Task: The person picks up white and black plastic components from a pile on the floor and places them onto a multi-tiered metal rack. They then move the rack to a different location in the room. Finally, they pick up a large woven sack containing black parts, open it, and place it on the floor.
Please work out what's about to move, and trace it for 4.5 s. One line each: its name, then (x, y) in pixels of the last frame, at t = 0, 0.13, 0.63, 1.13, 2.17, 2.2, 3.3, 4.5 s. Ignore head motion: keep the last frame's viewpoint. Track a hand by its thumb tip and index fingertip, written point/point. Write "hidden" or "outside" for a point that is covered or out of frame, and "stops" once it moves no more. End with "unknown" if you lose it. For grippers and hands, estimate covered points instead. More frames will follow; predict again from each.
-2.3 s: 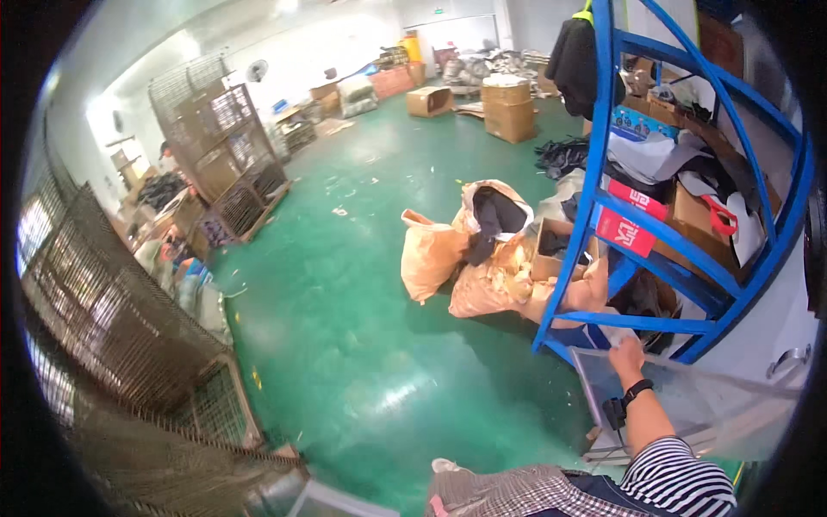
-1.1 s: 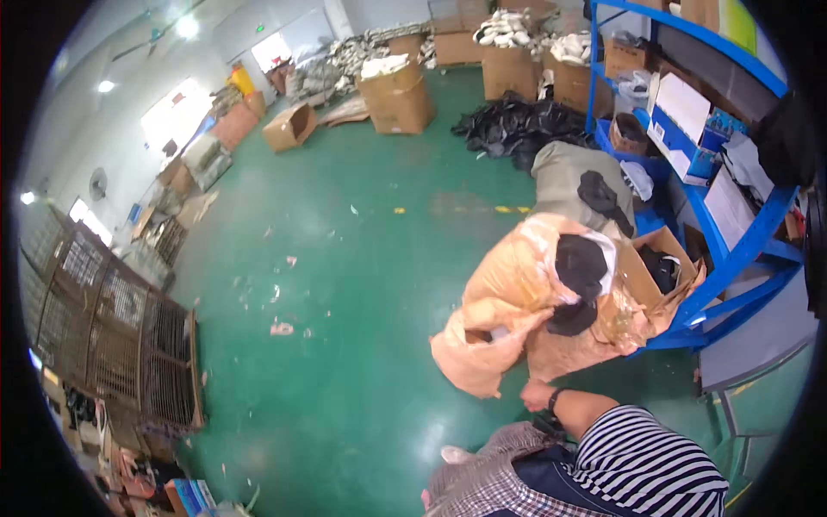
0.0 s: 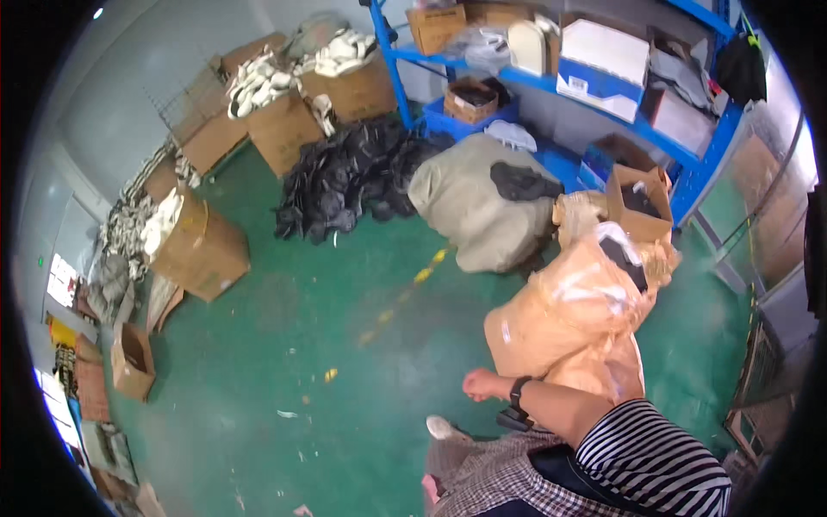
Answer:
dark grey fabric pieces: (523, 182) (523, 182) (523, 182) (521, 184) (507, 171) (506, 171) (500, 165) (483, 170)
left hand: outside (310, 479)/(317, 478) (359, 293)/(357, 295) (450, 217)/(449, 221) (482, 159)/(480, 159) (481, 159)/(480, 160) (473, 157)/(472, 160) (478, 167)/(479, 170)
right hand: (465, 392)/(465, 395) (473, 355)/(474, 357) (515, 255)/(514, 260) (539, 199)/(551, 197) (538, 172)/(542, 178) (537, 175)/(542, 180) (509, 171)/(511, 174) (492, 180)/(497, 180)

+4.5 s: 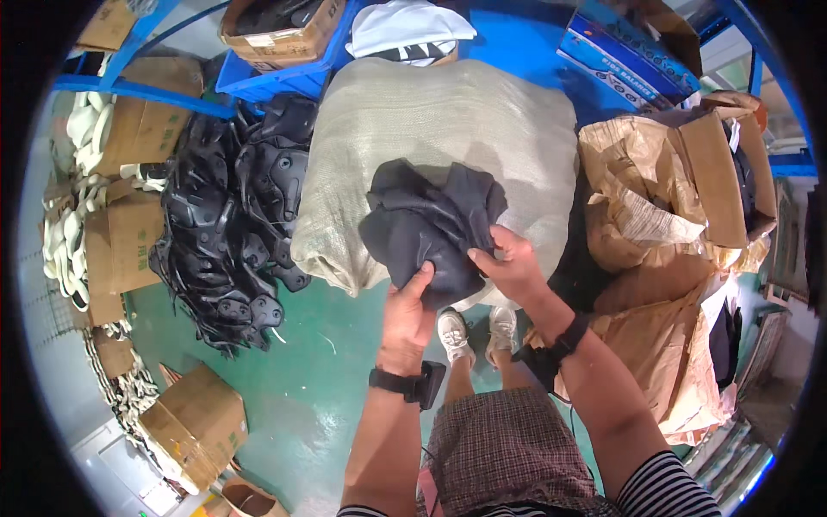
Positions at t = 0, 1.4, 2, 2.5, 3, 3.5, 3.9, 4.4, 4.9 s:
dark grey fabric pieces: (430, 230) (478, 343) (488, 349) (490, 343) (476, 352) (457, 361) (524, 384) (753, 223) hidden
black quilted fabric cover: (570, 268) (570, 268) (570, 268) (573, 251) (670, 322) hidden (707, 515) (781, 393) hidden
left hand: (428, 265)/(424, 248) (437, 368)/(442, 365) (441, 365)/(450, 362) (440, 366)/(447, 363) (417, 392)/(429, 368) (332, 432)/(361, 384) (343, 467)/(398, 400) (778, 209)/(764, 194) unknown
right hand: (472, 256)/(478, 236) (562, 263)/(563, 261) (551, 282)/(551, 280) (569, 275)/(570, 267) (651, 373)/(655, 343) unknown

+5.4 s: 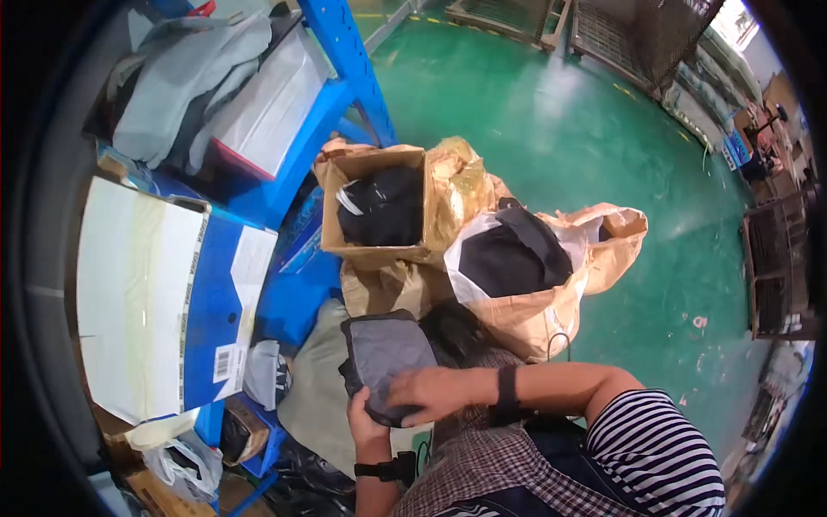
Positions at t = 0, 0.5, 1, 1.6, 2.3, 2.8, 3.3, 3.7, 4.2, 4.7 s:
dark grey fabric pieces: (381, 371) (421, 280) (409, 287) (413, 283) (515, 247) (502, 259) (506, 283) (487, 263) (495, 266) (516, 285)
black quilted fabric cover: (392, 362) (418, 308) (408, 308) (407, 304) (534, 270) (536, 278) (539, 343) (516, 327) (539, 324) (566, 342)
orange paper sack with white lining: (519, 284) (519, 284) (516, 282) (511, 285) (507, 279) (498, 282) (516, 275) stops
left hand: (362, 390)/(366, 374) (387, 345)/(397, 325) (378, 334)/(384, 320) (377, 331)/(382, 317) (523, 304)/(521, 298) (490, 301)/(464, 301) (477, 331)/(478, 334) (471, 329)/(463, 322) (507, 317)/(533, 284) (531, 270)/(535, 275)
right hand: (409, 414)/(392, 396) (462, 320)/(448, 313) (567, 339)/(564, 333) (552, 287)/(549, 275) (565, 238)/(571, 226) (525, 232)/(520, 219) (500, 315)/(501, 313) (496, 285)/(478, 274) (569, 329)/(567, 315) (635, 346)/(619, 331)

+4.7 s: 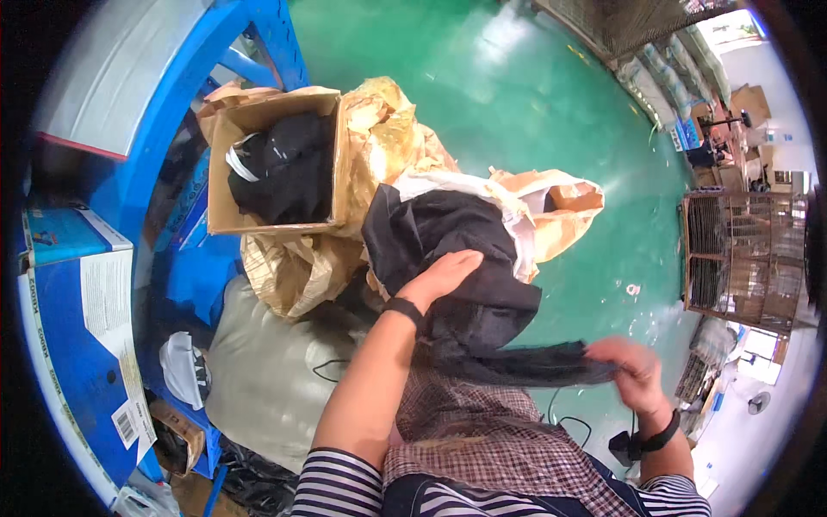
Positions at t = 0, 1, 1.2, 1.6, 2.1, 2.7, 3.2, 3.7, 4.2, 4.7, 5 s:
dark grey fabric pieces: (459, 278) (467, 367) (455, 309) (457, 243) (451, 267) stops
black quilted fabric cover: (530, 366) (326, 435) (344, 491) (274, 497) outside outside outside outside outside (482, 513) (484, 501)
left hand: (476, 256)/(479, 258) (435, 474)/(424, 470) (363, 486)/(353, 482) (259, 508)/(245, 499) outside outside outside outside outside outside (495, 510)/(494, 507)
right hand: (611, 373)/(596, 357) (414, 393)/(403, 403) (461, 359)/(462, 337) (484, 287)/(484, 279) outside outside outside outside outside (386, 489)/(383, 479) (334, 457)/(337, 452)

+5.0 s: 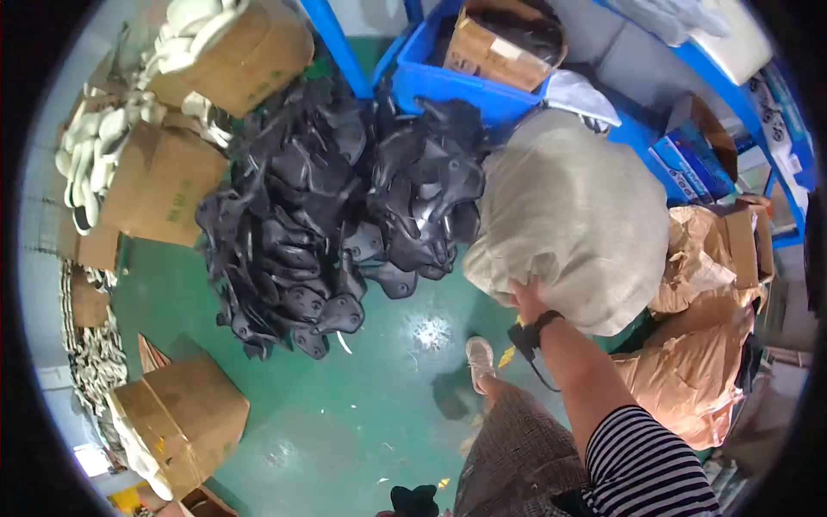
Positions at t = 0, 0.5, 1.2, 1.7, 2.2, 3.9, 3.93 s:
large grey-green woven sack: (571, 222) (572, 218) (492, 431) (449, 491) outside (484, 482) (484, 486)
black quilted fabric cover: (413, 500) (390, 469) (351, 472) (392, 508) outside (353, 488) (344, 486)
left hand: outside/(395, 514) (357, 473)/(364, 471) (337, 463)/(341, 467) (385, 495)/(393, 490) outside (371, 483)/(365, 467) (367, 486)/(363, 471)
right hand: (511, 278)/(515, 283) (550, 293)/(559, 313) (448, 515)/outside outside outside (531, 508)/(518, 512) (528, 515)/outside

